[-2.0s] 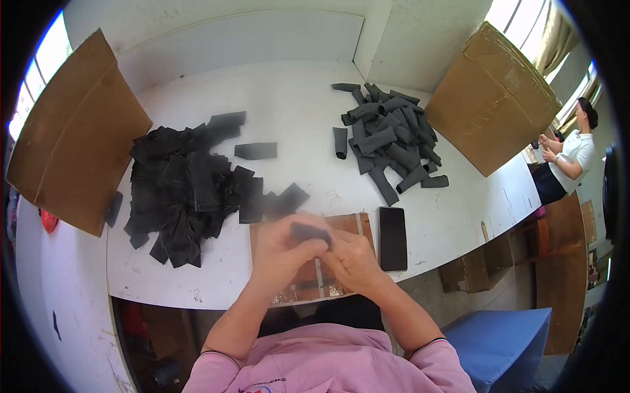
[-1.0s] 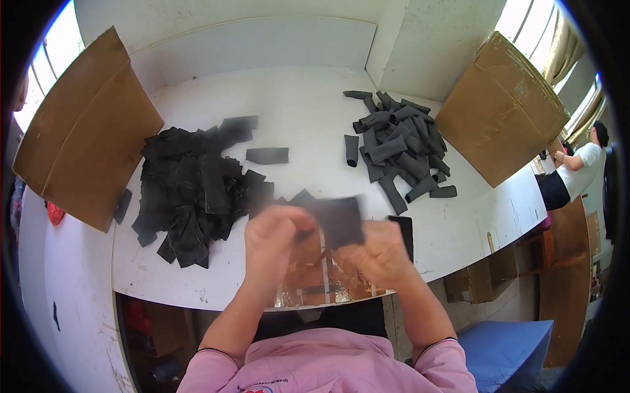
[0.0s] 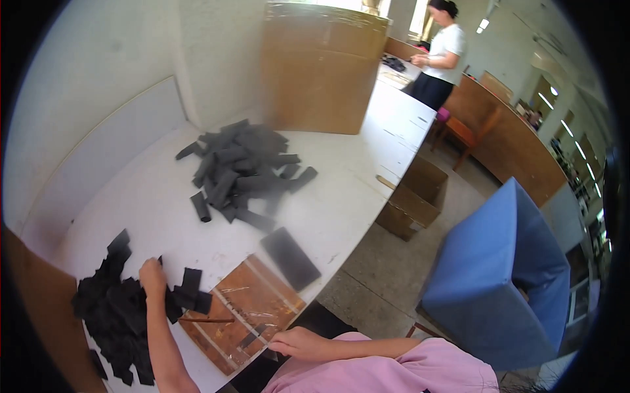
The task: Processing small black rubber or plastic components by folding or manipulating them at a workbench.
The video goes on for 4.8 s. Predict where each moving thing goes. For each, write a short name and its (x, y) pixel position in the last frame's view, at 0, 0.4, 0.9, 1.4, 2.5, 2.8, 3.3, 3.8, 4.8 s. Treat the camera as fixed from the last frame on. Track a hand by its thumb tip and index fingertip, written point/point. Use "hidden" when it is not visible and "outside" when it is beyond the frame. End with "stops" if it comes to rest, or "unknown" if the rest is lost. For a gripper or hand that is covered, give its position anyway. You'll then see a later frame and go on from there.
black fabric sleeve: (157, 263) (184, 296) (274, 368) (266, 340) (240, 332) (232, 329) (234, 325) (235, 340) (208, 311)
left hand: (155, 266)/(156, 267) (108, 343)/(99, 340) (254, 367)/(249, 359) (250, 340)/(253, 334) (246, 347)/(243, 343) (241, 340)/(237, 339) (238, 335)/(226, 329) (248, 349)/(233, 334) (192, 311)/(195, 295)
right hand: (273, 343)/(280, 345) (274, 348)/(281, 344) (274, 377)/(257, 347) (279, 335)/(278, 330) (257, 357)/(252, 338) (257, 335)/(251, 333) (248, 334)/(248, 336) (244, 335)/(247, 333) (206, 298)/(216, 308)

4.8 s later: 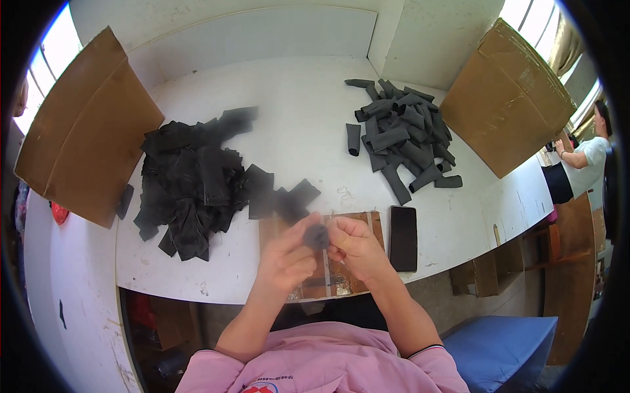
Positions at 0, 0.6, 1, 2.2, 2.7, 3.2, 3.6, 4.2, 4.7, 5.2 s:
black fabric sleeve: (316, 237) (324, 243) (326, 238) (336, 237) (316, 240) (400, 122) (376, 166) stops
black fabric sleeve: (302, 194) (302, 194) (302, 194) (302, 194) (302, 194) (302, 194) (297, 194) (305, 279) (312, 271) (319, 269)
left hand: (298, 227)/(316, 215) (314, 241)/(322, 222) (306, 238)/(301, 219) (341, 247)/(343, 237) (291, 232)/(303, 232) (304, 223)/(301, 208) (279, 213)/(277, 213) (278, 276)/(278, 282) (281, 285)/(281, 275) (293, 284)/(294, 278)
right hand: (328, 225)/(328, 240) (323, 227)/(327, 241) (327, 227)/(325, 238) (328, 254)/(322, 246) (314, 255)/(330, 254) (385, 143)/(365, 169) (337, 270)/(331, 275) (314, 288)/(289, 271) (304, 271)/(304, 268) (307, 268)/(306, 265)

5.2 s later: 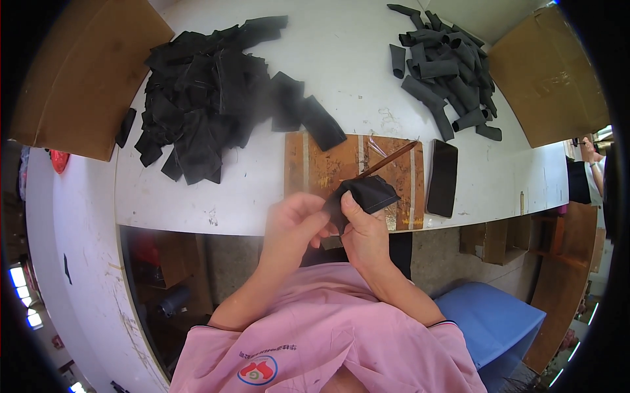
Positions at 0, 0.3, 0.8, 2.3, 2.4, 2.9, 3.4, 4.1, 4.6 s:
black fabric sleeve: (362, 197) (348, 197) (364, 189) (360, 225) (372, 226) (408, 142) (384, 174) (392, 156) (409, 156)
left hand: (326, 214)/(328, 206) (314, 204)/(313, 202) (330, 224)/(326, 220) (341, 230)/(350, 201) (351, 217)/(358, 199) (355, 131)/(382, 113) (356, 160)/(362, 148) (362, 164)/(360, 152) (401, 171)/(403, 152)
right hand: (347, 195)/(344, 191) (340, 212)/(345, 192) (332, 229)/(342, 212) (363, 216)/(364, 215) (368, 214)/(372, 212) (404, 131)/(400, 151) (367, 159)/(369, 177) (365, 180)/(376, 172) (375, 176)/(372, 169)

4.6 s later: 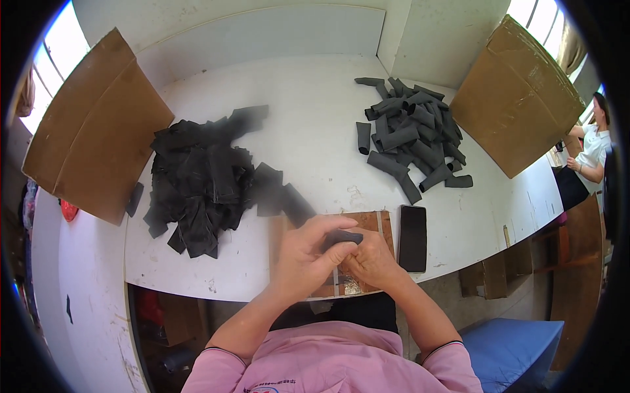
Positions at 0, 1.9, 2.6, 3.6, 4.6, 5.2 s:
black fabric sleeve: (297, 204) (312, 261) (312, 260) (297, 240) (307, 258) (297, 257)
left hand: (350, 245)/(350, 230) (301, 292)/(295, 277) (292, 282)/(294, 278) (302, 275)/(294, 259) (287, 275)/(277, 253) (289, 273)/(291, 267)
right hand: (337, 249)/(335, 244) (318, 257)/(310, 264) (317, 256)/(308, 268) (312, 273)/(314, 273) (298, 281)/(303, 277) (293, 282)/(299, 270)

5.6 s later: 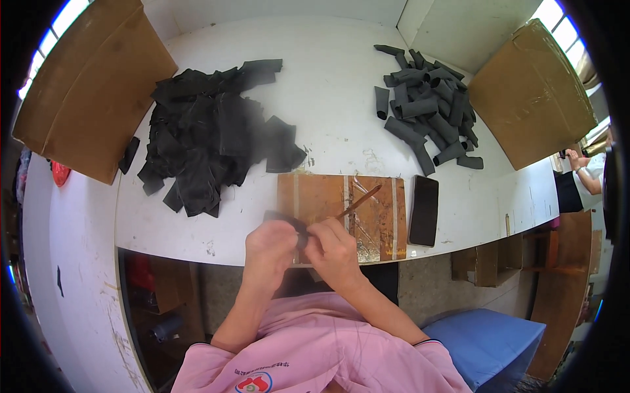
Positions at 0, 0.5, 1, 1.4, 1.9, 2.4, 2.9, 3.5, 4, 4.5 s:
black fabric sleeve: (289, 226) (309, 227) (334, 238) (351, 188) (338, 206) (316, 192) (355, 202) (340, 201) (438, 103) (438, 103)
black fabric sleeve: (283, 141) (283, 141) (283, 141) (283, 141) (283, 141) (283, 141) (283, 141) (283, 141) (283, 135) (298, 186)
left hand: (294, 241)/(291, 231) (301, 244)/(298, 224) (340, 230)/(336, 216) (334, 180)/(359, 163) (327, 198)/(339, 185) (329, 201)/(325, 194) (375, 213)/(374, 205) (324, 182)/(332, 181) (299, 153)/(283, 138) (286, 194)/(289, 185)
right hand: (312, 238)/(314, 230) (324, 232)/(321, 241) (353, 235)/(358, 233) (378, 177)/(376, 196) (351, 190)/(350, 204) (349, 208)/(368, 205) (351, 221)/(347, 211) (341, 216)/(358, 213) (426, 145)/(400, 156) (322, 243)/(323, 238)

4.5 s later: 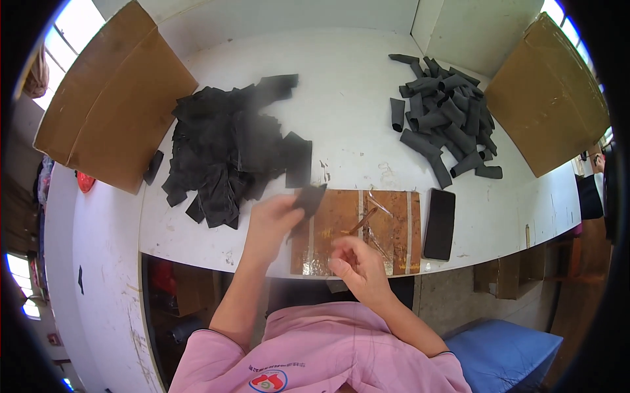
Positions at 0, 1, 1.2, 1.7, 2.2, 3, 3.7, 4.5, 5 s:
black fabric sleeve: (309, 201) (336, 255) (337, 256) (335, 245) (328, 254) (337, 239) (354, 243) (361, 195) (360, 203)
left hand: (298, 209)/(301, 201) (329, 261)/(325, 248) (327, 260)/(328, 256) (304, 236)/(306, 239) (322, 250)/(320, 248) (321, 250)/(320, 240) (352, 248)/(350, 237) (332, 179)/(356, 159) (341, 186)/(363, 174)
right hand: (331, 258)/(333, 252) (350, 258)/(351, 240) (354, 257)/(354, 237) (357, 260)/(355, 252) (336, 271)/(343, 255) (343, 260)/(341, 264) (368, 243)/(372, 242) (381, 177)/(380, 198) (376, 183)/(377, 203)

